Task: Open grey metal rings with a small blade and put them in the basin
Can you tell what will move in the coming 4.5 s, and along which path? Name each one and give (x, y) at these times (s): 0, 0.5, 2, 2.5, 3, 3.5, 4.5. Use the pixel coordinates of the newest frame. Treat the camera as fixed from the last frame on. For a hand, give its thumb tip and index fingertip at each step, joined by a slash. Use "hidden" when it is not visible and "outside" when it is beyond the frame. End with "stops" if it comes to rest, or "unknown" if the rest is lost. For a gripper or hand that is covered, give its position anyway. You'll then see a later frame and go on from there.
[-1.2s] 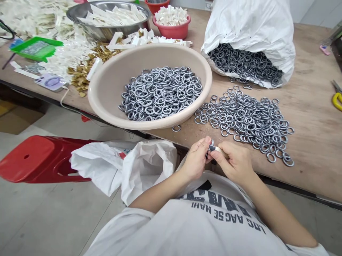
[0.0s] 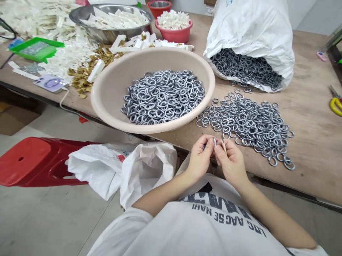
small blade with white handle: (224, 146) (236, 144) (236, 135) (239, 133) (227, 143) (223, 145) (231, 135)
bunch of grey metal rings: (213, 144) (217, 150) (216, 139) (222, 143) (220, 144) (218, 143) (202, 143)
left hand: (215, 138)/(217, 143) (218, 138)/(217, 149) (224, 138)/(220, 137) (225, 136)/(225, 146) (222, 135)/(221, 146) (221, 134)/(217, 142) (203, 131)/(206, 139)
right hand: (215, 146)/(215, 149) (223, 147)/(227, 148) (226, 134)/(228, 140) (230, 132)/(229, 139) (226, 145)/(228, 151) (220, 150)/(229, 157) (232, 136)/(230, 137)

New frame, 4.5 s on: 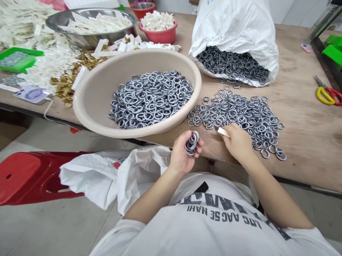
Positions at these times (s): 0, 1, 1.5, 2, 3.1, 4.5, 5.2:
small blade with white handle: (222, 132) (216, 146) (212, 126) (212, 129) (223, 127) (203, 95) (219, 121)
bunch of grey metal rings: (192, 143) (208, 147) (193, 145) (188, 142) (210, 151) hidden hidden
left hand: (192, 131)/(196, 138) (213, 141)/(213, 147) (197, 135)/(197, 141) (187, 127)/(188, 129) (216, 130)/(215, 139) (157, 98)/(155, 86) (201, 136)/(206, 133)
right hand: (223, 133)/(221, 134) (216, 151)/(222, 155) (210, 132)/(214, 126) (215, 130)/(216, 128) (218, 130)/(216, 132) (193, 95)/(192, 100) (219, 123)/(210, 113)

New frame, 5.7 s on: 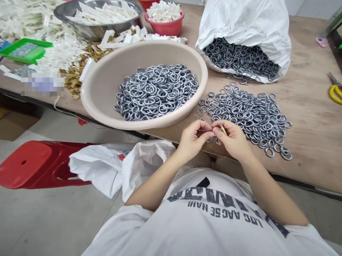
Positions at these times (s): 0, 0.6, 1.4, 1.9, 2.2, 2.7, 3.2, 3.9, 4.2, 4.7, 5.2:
small blade with white handle: (223, 129) (225, 141) (221, 140) (218, 130) (236, 127) (228, 139) (232, 136) (227, 134) (223, 136) (233, 138) (227, 143)
bunch of grey metal rings: (209, 132) (217, 140) (215, 140) (194, 135) (209, 140) (210, 144) (213, 140) (203, 143) (198, 140) (220, 140) (216, 142)
left hand: (214, 133)/(209, 131) (218, 135)/(216, 145) (219, 137)/(215, 148) (196, 129)/(199, 126) (215, 144)/(211, 140) (216, 143)/(212, 144) (215, 133)/(212, 143) (207, 136)/(211, 140) (203, 132)/(206, 133) (223, 136)/(222, 144) (218, 134)/(215, 146)
right hand: (213, 130)/(211, 127) (217, 141)/(217, 136) (221, 141)/(228, 148) (217, 133)/(218, 132) (227, 128)/(230, 129) (217, 139)/(215, 141) (223, 138)/(223, 137) (220, 137)/(225, 134) (222, 138)/(224, 140) (225, 135)/(222, 136) (222, 145)/(224, 148)

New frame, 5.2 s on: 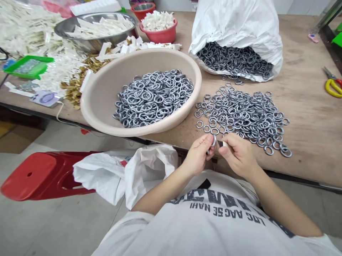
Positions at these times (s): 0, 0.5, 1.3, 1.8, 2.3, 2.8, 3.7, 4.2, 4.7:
small blade with white handle: (223, 144) (223, 133) (217, 133) (224, 135) (226, 137) (217, 152) (218, 136) (216, 131) (207, 141)
bunch of grey metal rings: (212, 143) (216, 151) (205, 136) (211, 144) (214, 151) (211, 150) (206, 137) (203, 142) (203, 143)
left hand: (213, 135)/(212, 147) (215, 143)/(212, 155) (207, 138)/(208, 138) (213, 140)/(209, 152) (215, 147)/(214, 158) (213, 150)/(205, 158) (205, 135)/(205, 141) (204, 131)/(206, 146) (207, 135)/(205, 150)
right hand: (218, 146)/(221, 148) (218, 137)/(223, 145) (208, 134)/(210, 139) (215, 136)/(213, 136) (217, 142)/(220, 145) (213, 153)/(226, 157) (208, 132)/(211, 141) (209, 135)/(210, 136) (209, 137)/(217, 145)

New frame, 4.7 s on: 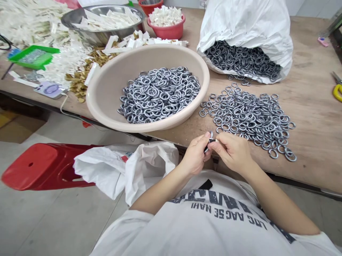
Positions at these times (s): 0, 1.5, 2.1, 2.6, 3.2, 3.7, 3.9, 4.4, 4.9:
small blade with white handle: (213, 141) (235, 140) (231, 131) (228, 126) (229, 135) (223, 144) (223, 145) (233, 137) (238, 137)
bunch of grey metal rings: (209, 143) (217, 153) (225, 165) (201, 145) (219, 153) (215, 149) (215, 150) (206, 150) (221, 146)
left hand: (214, 135)/(211, 150) (222, 140)/(219, 154) (225, 150)/(219, 165) (205, 133)/(208, 137) (224, 136)/(223, 146) (220, 136)/(218, 148) (220, 137)/(217, 149) (213, 141)/(217, 144) (226, 142)/(225, 149)
right hand: (215, 138)/(222, 145) (230, 145)/(227, 145) (235, 130)/(236, 139) (224, 129)/(227, 132) (221, 141)/(222, 137) (221, 148)/(229, 154) (220, 149)/(228, 156) (227, 139)/(233, 136) (229, 137)/(229, 141)

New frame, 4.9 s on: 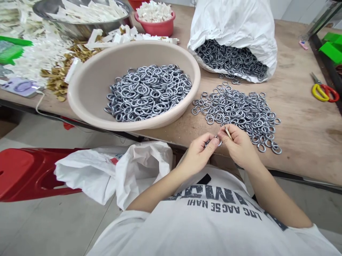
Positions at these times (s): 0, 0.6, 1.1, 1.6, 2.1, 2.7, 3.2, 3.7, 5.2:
small blade with white handle: (228, 133) (223, 141) (215, 145) (211, 123) (221, 130) (220, 139) (215, 130) (212, 118) (227, 132)
bunch of grey metal rings: (213, 142) (210, 147) (208, 149) (195, 147) (204, 138) (205, 141) (209, 151) (193, 145) (207, 137)
left hand: (217, 138)/(217, 145) (214, 136)/(212, 147) (211, 136)/(209, 146) (201, 137)/(205, 140) (209, 132)/(210, 139) (210, 135)/(210, 143) (214, 145)/(211, 156) (196, 132)/(201, 130) (209, 126)/(208, 130)
right hand: (220, 133)/(220, 137) (219, 143)/(219, 146) (213, 149)/(221, 156) (209, 126)/(213, 121) (213, 131)/(220, 140) (216, 141)/(222, 148) (213, 134)/(221, 144) (210, 121)/(212, 124) (219, 128)/(215, 128)

